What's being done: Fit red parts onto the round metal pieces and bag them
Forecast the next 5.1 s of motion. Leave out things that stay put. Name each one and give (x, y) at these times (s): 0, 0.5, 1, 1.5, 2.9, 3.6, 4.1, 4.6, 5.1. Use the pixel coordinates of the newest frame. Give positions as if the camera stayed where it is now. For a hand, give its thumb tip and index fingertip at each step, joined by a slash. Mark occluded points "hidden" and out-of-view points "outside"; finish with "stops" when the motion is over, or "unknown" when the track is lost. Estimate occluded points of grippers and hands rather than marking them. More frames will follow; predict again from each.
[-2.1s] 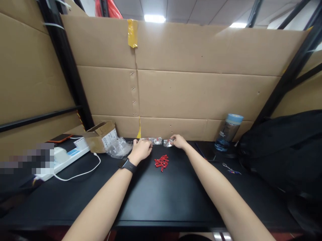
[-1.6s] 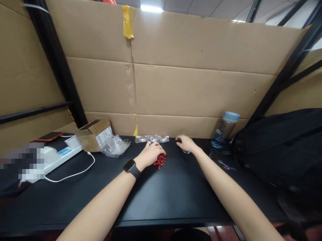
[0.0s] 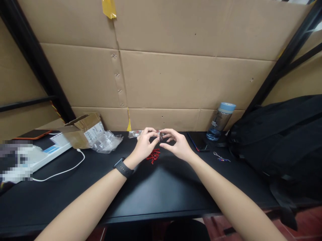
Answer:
round metal piece: (161, 137) (160, 138) (162, 137) (171, 154) stops
round metal piece: hidden hidden hidden (180, 141) (163, 136) (161, 137) (160, 138) (162, 136) (170, 163)
small red loop: (158, 137) (158, 137) (163, 139) (171, 151) stops
small red loop: hidden hidden hidden hidden (161, 138) (159, 138) (159, 138) (163, 139) (170, 159)
left hand: (159, 138)/(160, 138) (158, 139)/(159, 138) (159, 138)/(160, 138) (155, 146)/(157, 147) (161, 139)/(161, 139) (159, 138)/(160, 138) (158, 139)/(159, 139) (161, 139)/(161, 139) (156, 139)/(156, 141)
right hand: (161, 145)/(161, 132) (160, 145)/(161, 133) (166, 142)/(165, 144) (178, 143)/(176, 142) (165, 144)/(164, 131) (161, 146)/(162, 133) (160, 146)/(162, 134) (164, 140)/(164, 142) (171, 158)/(171, 160)

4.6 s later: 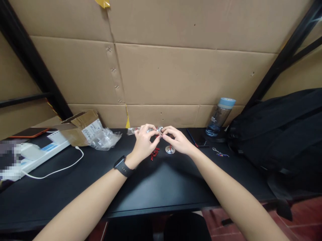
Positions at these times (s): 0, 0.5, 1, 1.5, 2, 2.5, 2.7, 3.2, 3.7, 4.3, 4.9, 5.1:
round metal piece: (170, 150) (170, 150) (169, 151) (174, 149) (172, 145) (162, 132) (162, 133) (162, 134) (166, 133) stops
round metal piece: (161, 132) (169, 159) (169, 161) (173, 162) (164, 143) (159, 132) (160, 133) (161, 134) (165, 133) stops
small red loop: (171, 147) (170, 148) (170, 148) (169, 144) (166, 139) (164, 133) (164, 134) hidden hidden hidden hidden hidden
small red loop: (162, 135) (169, 155) (170, 158) (166, 149) (162, 141) (156, 132) (156, 132) (158, 135) (162, 133) stops
left hand: (160, 136)/(160, 135) (155, 136)/(155, 137) (166, 157)/(169, 152) (172, 157)/(170, 160) (162, 141)/(162, 141) (157, 132)/(157, 133) (158, 133)/(158, 134) (150, 130)/(150, 130) (115, 136)/(114, 132) (117, 138)/(115, 134) (118, 139)/(117, 133) (115, 134)/(113, 131)
right hand: (163, 136)/(163, 138) (170, 154)/(170, 156) (172, 149)/(169, 149) (175, 146)/(172, 147) (173, 143)/(173, 145) (165, 131)/(165, 133) (163, 132)/(164, 134) (164, 133)/(161, 129) (166, 132)/(165, 128) stops

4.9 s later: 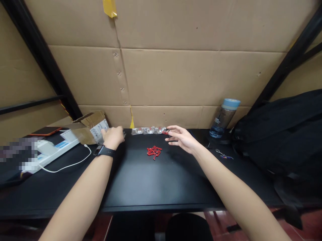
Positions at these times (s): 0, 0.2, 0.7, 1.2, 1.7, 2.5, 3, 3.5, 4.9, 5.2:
round metal piece: (169, 133) (169, 133) (174, 128) (184, 125) (185, 148) (178, 153) (173, 148) hidden hidden hidden
round metal piece: (168, 133) (168, 132) (173, 128) (183, 125) (184, 149) (177, 155) (173, 149) hidden hidden hidden
small red loop: (165, 133) (165, 132) (170, 127) (180, 126) hidden hidden hidden hidden hidden hidden
small clear plastic bag: hidden (119, 138) (138, 117) (176, 150) (174, 149) (170, 147) (173, 147) (173, 148) (172, 144) (168, 142)
left hand: (123, 139)/(122, 133) (120, 133)/(118, 131) (138, 121)/(139, 120) (163, 148)/(167, 152) (176, 164)/(180, 158) (176, 165)/(181, 161) (174, 162)/(178, 158) (165, 152)/(170, 152) (170, 148)/(171, 145) (167, 147)/(169, 142)
right hand: (169, 133)/(168, 129) (170, 132)/(169, 128) (175, 128)/(174, 123) (183, 126)/(182, 120) (188, 154)/(185, 147) (183, 157)/(180, 152) (177, 151)/(176, 145) (173, 143)/(174, 141) (176, 147)/(170, 144) (171, 141)/(168, 142)

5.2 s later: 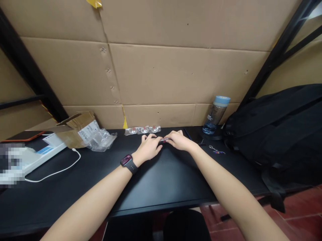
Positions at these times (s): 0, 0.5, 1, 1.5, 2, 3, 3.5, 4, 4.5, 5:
small clear plastic bag: (163, 141) (162, 137) (167, 127) stops
round metal piece: hidden hidden hidden (174, 130) (175, 137) (158, 133) (160, 135) (161, 136) stops
left hand: (162, 145)/(164, 141) (159, 138)/(159, 139) (148, 140)/(150, 140) (153, 147)/(153, 149) (155, 141)/(156, 142) (157, 137)/(159, 139) (158, 139)/(159, 140) (159, 139)/(160, 140) (159, 139)/(160, 140) (157, 142)/(163, 137)
right hand: (166, 140)/(163, 141) (163, 140)/(162, 137) (168, 126)/(171, 127) (171, 133)/(172, 129) (178, 142)/(175, 135) (159, 143)/(162, 135) (160, 143)/(163, 140) (162, 139)/(163, 143) (163, 141)/(162, 143) (163, 142)/(163, 144)

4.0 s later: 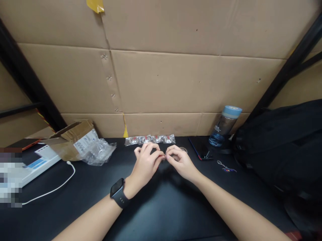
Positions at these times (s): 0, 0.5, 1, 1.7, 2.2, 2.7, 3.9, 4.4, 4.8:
round metal piece: (166, 156) (166, 156) (165, 158) (172, 163) (172, 168) stops
round metal piece: hidden hidden hidden hidden (182, 150) (183, 151) (163, 154) stops
small red loop: (164, 157) (165, 157) (162, 158) (172, 159) (173, 162) (173, 162) hidden hidden hidden
small red loop: hidden hidden hidden hidden hidden (159, 162) (161, 154) (164, 155) (163, 157)
left hand: (162, 155)/(163, 156) (162, 156)/(163, 157) (160, 159)/(167, 153) (158, 168)/(162, 160) (159, 163)/(156, 163) (157, 159)/(156, 163) (160, 154)/(162, 155) (159, 155)/(160, 155) (156, 153)/(161, 150)
right hand: (166, 156)/(166, 161) (166, 158)/(166, 161) (167, 159)/(167, 161) (173, 162)/(174, 163) (182, 154)/(179, 145) (184, 156)/(181, 151) (163, 163)/(164, 147) (164, 161)/(165, 152) (167, 156)/(166, 160)

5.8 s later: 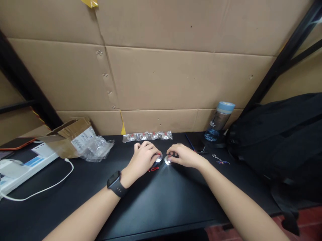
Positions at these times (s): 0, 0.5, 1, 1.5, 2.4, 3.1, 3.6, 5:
round metal piece: (168, 160) (166, 149) (163, 146) (162, 148) (163, 148) (170, 142) (180, 146) (172, 160)
round metal piece: (158, 159) (159, 151) (159, 146) (161, 148) (162, 149) (168, 142) (178, 146) (171, 161)
small red loop: (170, 156) (170, 148) (167, 146) (165, 148) hidden hidden (183, 145) hidden
small red loop: (158, 154) (155, 152) (155, 146) (158, 149) (159, 149) (165, 142) hidden hidden
small clear plastic bag: hidden hidden hidden hidden hidden (131, 133) (168, 156) (164, 153)
left hand: (159, 155)/(161, 156) (156, 151)/(157, 153) (156, 146)/(155, 146) (159, 149)/(159, 149) (122, 143)/(121, 141) (129, 136)/(132, 135) (168, 168)/(170, 168) (169, 176)/(177, 170)
right hand: (170, 159)/(168, 157) (170, 148)/(169, 150) (167, 146)/(167, 148) (164, 149)/(165, 149) (164, 149)/(163, 143) (170, 143)/(169, 136) (181, 152)/(175, 136) (176, 164)/(174, 159)

